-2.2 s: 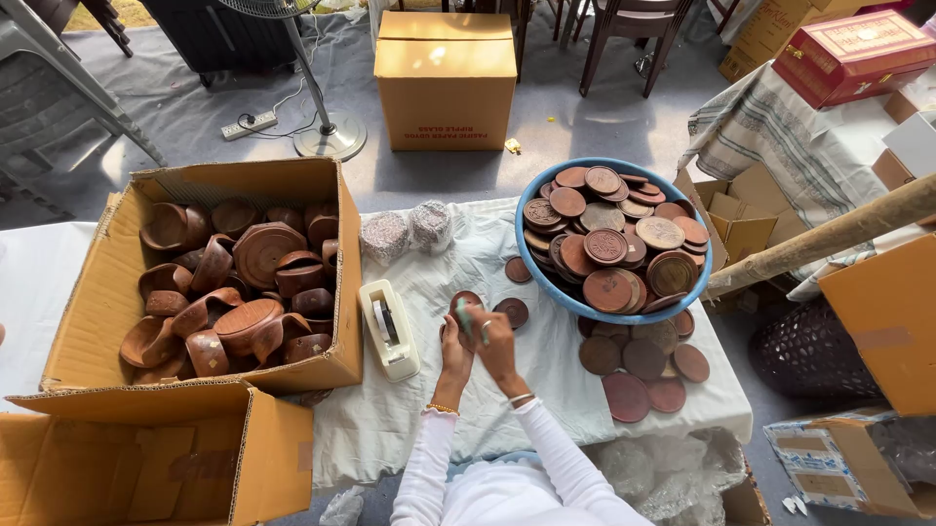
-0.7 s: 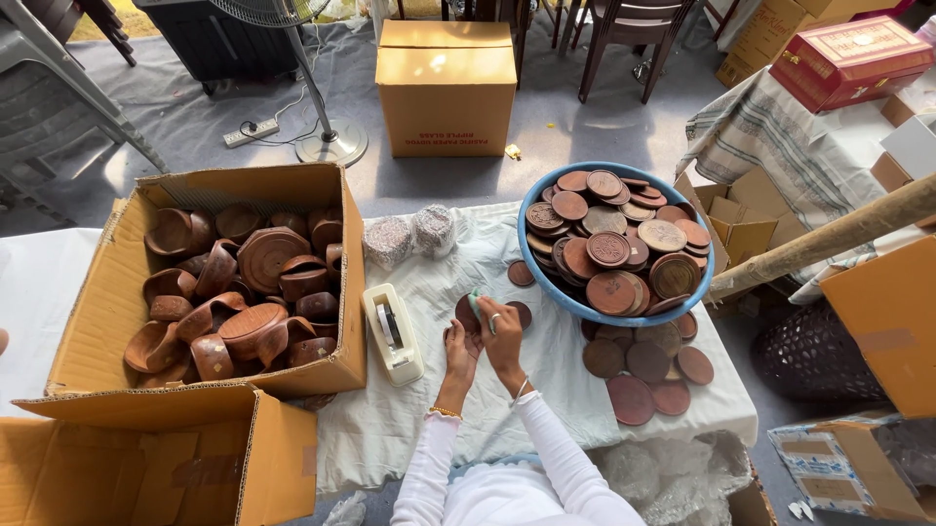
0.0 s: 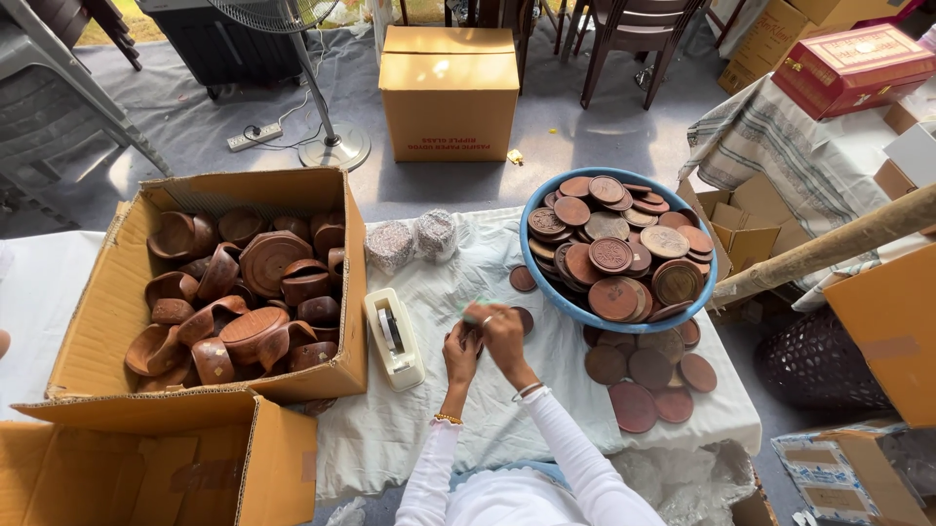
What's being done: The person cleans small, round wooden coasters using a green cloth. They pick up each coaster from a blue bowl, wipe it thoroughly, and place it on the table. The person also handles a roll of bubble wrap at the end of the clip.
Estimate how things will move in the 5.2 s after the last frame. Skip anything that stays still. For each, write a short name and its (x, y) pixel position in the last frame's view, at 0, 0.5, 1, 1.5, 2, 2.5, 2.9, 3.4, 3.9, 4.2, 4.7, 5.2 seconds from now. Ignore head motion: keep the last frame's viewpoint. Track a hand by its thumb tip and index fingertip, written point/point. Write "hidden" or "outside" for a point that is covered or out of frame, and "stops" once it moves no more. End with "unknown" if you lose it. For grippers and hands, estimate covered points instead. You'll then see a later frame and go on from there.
green cloth: (472, 316) (483, 306) (494, 304) (479, 306) (488, 310) (489, 310) (473, 313) (490, 320) (482, 310) stops
right hand: (480, 321)/(468, 309) (485, 322)/(473, 311) (493, 303)/(494, 291) (477, 309)/(471, 294) (486, 310)/(485, 294) (486, 307)/(486, 294) (484, 319)/(473, 304) (487, 318)/(489, 302) (483, 312)/(478, 291) (484, 320)/(483, 297) stops

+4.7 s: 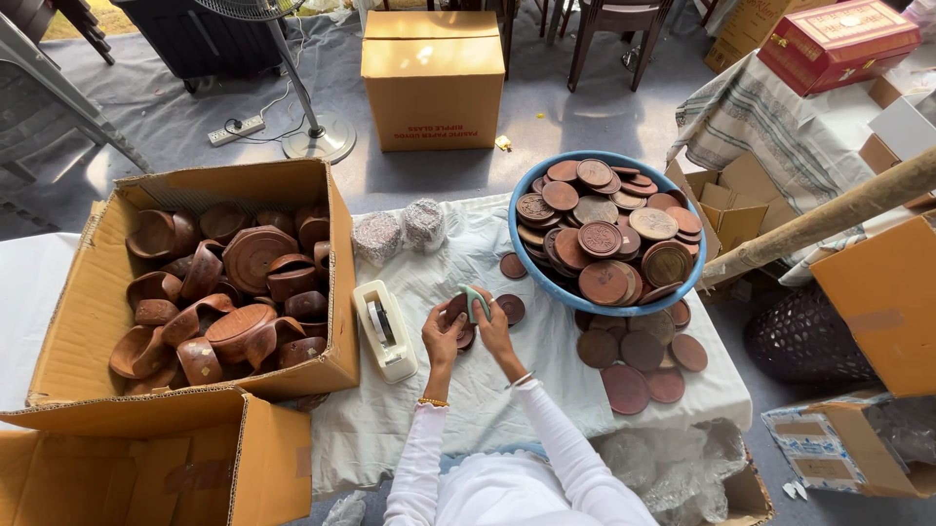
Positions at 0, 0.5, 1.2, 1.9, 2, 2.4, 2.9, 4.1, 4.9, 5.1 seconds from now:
green cloth: (477, 302) (474, 305) (477, 312) (472, 321) (472, 318) (460, 308) (458, 317) (457, 317) (460, 335) (466, 322)
round brown wooden coaster: (458, 308) (461, 315) (464, 324) (453, 317) (454, 319) (453, 320) (445, 315) (452, 330) (454, 338) (457, 328)
left hand: (463, 312)/(454, 300) (467, 316)/(464, 304) (467, 324)/(461, 317) (440, 312)/(447, 310) (443, 314)/(451, 312) (455, 317)/(452, 309) (447, 317)/(441, 300) (435, 323)/(454, 308) (441, 323)/(467, 308) (443, 324)/(456, 301)
right hand: (475, 299)/(470, 285) (475, 306)/(472, 288) (480, 315)/(479, 299) (468, 322)/(466, 311) (469, 317)/(469, 307) (461, 312)/(457, 301) (455, 324)/(461, 303) (461, 322)/(460, 300) (457, 339)/(449, 320) (471, 325)/(465, 305)

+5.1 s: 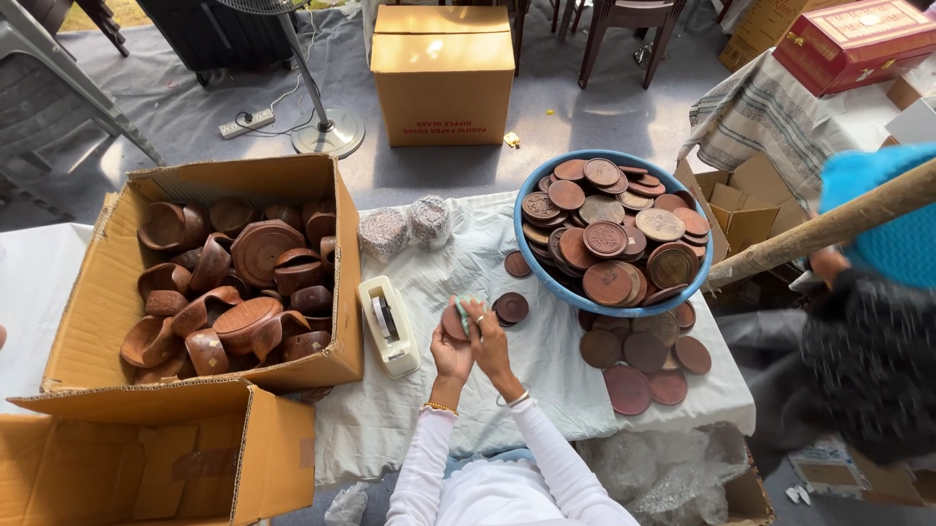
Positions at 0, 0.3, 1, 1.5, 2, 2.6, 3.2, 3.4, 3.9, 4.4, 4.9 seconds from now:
left hand: (441, 319)/(454, 296) (445, 316)/(462, 305) (452, 316)/(472, 303) (461, 309)/(474, 307) (442, 310)/(458, 304) (458, 309)/(457, 297) (447, 306)/(459, 303) (461, 311)/(470, 310) (439, 312)/(466, 303) (459, 315)/(472, 318) (463, 334)/(465, 322)
right hand: (468, 320)/(463, 300) (463, 324)/(453, 304) (478, 319)/(468, 302) (472, 321)/(466, 300) (457, 330)/(449, 308) (469, 330)/(465, 306) (462, 324)/(456, 301) (463, 325)/(456, 300) (468, 311)/(465, 288) (458, 314)/(452, 293) (453, 323)/(445, 313)

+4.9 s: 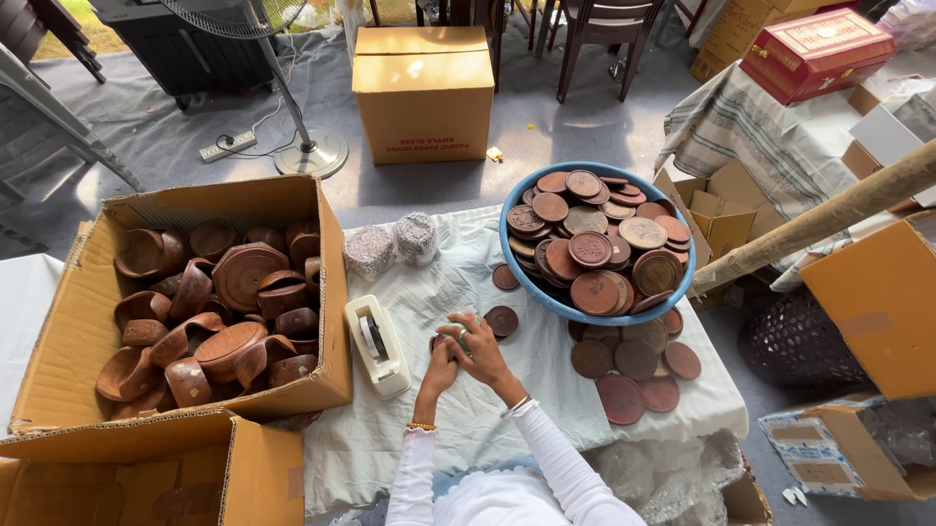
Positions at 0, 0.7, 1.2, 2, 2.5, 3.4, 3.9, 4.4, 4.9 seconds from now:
green cloth: (458, 330) (465, 340) (477, 332) (473, 324) (486, 313) (468, 322) (477, 321) (467, 329) (478, 337)
round brown wooden coaster: (452, 342) (456, 344) (461, 330) (454, 312) (471, 327) (460, 338) (463, 334) (461, 343) (459, 328)
left hand: (458, 349)/(459, 336) (461, 348)/(461, 333) (468, 335)/(458, 323) (461, 312)/(453, 308) (475, 332)/(471, 326) (473, 336)/(470, 328) (467, 331)/(469, 321) (468, 348)/(465, 332) (468, 330)/(455, 320)
right hand: (448, 338)/(439, 329) (468, 326)/(460, 321) (484, 312)/(468, 311) (479, 302)/(467, 305) (480, 305)/(481, 295) (467, 316)/(468, 302) (482, 310)/(470, 317) (463, 327)/(461, 321) (482, 315)/(477, 318)

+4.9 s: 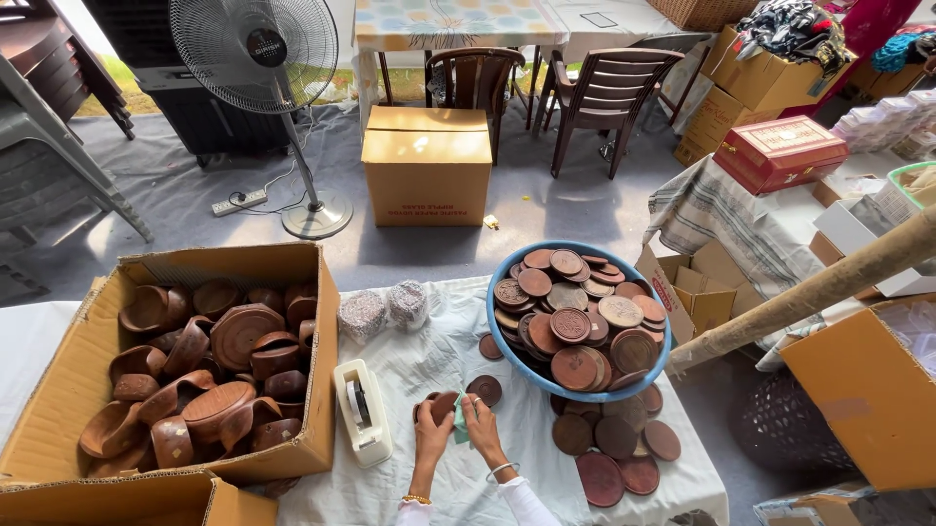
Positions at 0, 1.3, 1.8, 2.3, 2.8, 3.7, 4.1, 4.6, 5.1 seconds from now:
green cloth: (461, 418) (462, 390) (462, 383) (463, 391) (456, 394) (451, 391) (458, 395) (461, 392) (455, 401)
left hand: (452, 409)/(439, 398) (459, 401)/(454, 397) (454, 400)/(452, 386) (458, 406)/(457, 395) (460, 405)/(457, 401) (455, 399)/(452, 387) (441, 392)/(445, 386) (447, 396)/(449, 390) (452, 420)/(452, 404)
right hand: (466, 396)/(461, 397) (470, 377)/(464, 372) (457, 384)/(459, 367) (471, 374)/(464, 370) (448, 388)/(449, 380) (450, 386)/(447, 378) (462, 385)/(459, 381) (456, 386)/(457, 376) (444, 399)/(448, 390)

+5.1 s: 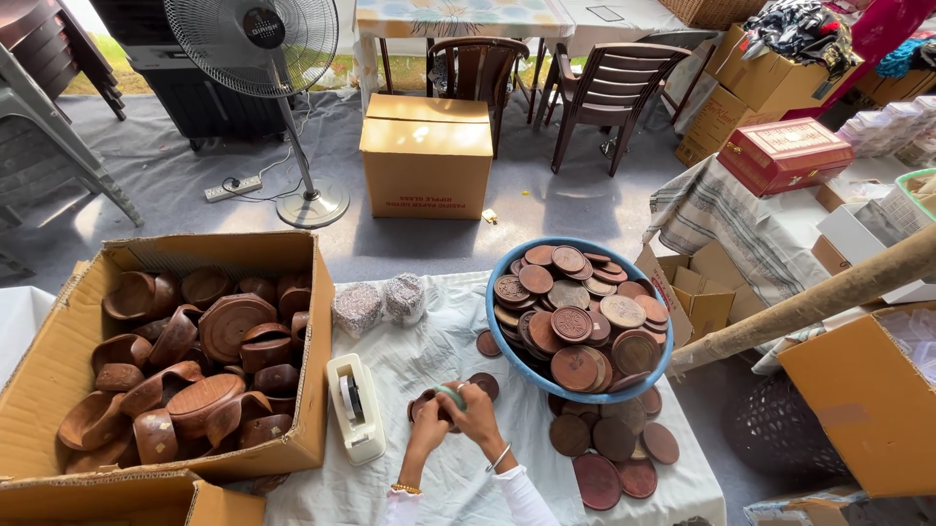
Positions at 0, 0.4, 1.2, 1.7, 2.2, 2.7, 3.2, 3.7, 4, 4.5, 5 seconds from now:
green cloth: (450, 396) (454, 386) (453, 389) (431, 397) (463, 389) (485, 399) (455, 405) (442, 430) (446, 416) (441, 403) (433, 408)
round brown wooden coaster: (443, 409) (437, 389) (442, 406) (429, 407) (457, 411) (469, 400) (450, 423) (441, 417) (437, 409) (439, 396) (446, 395)
left hand: (447, 414)/(447, 398) (445, 390)/(434, 376) (449, 411)/(451, 394) (431, 400)/(437, 382) (459, 413)/(454, 389) (471, 406)/(469, 385) (425, 402)/(461, 390) (409, 398)/(457, 379) (417, 393)/(446, 376) (421, 387)/(447, 374) (423, 383)/(452, 372)
right hand: (439, 394)/(443, 385) (452, 382)/(457, 363) (457, 378)/(445, 383) (429, 400)/(444, 373) (469, 381)/(450, 383) (485, 400)/(480, 381) (470, 400)/(460, 404) (440, 434)/(437, 418) (453, 421)/(449, 402) (435, 434)/(427, 407) (434, 415)/(430, 401)

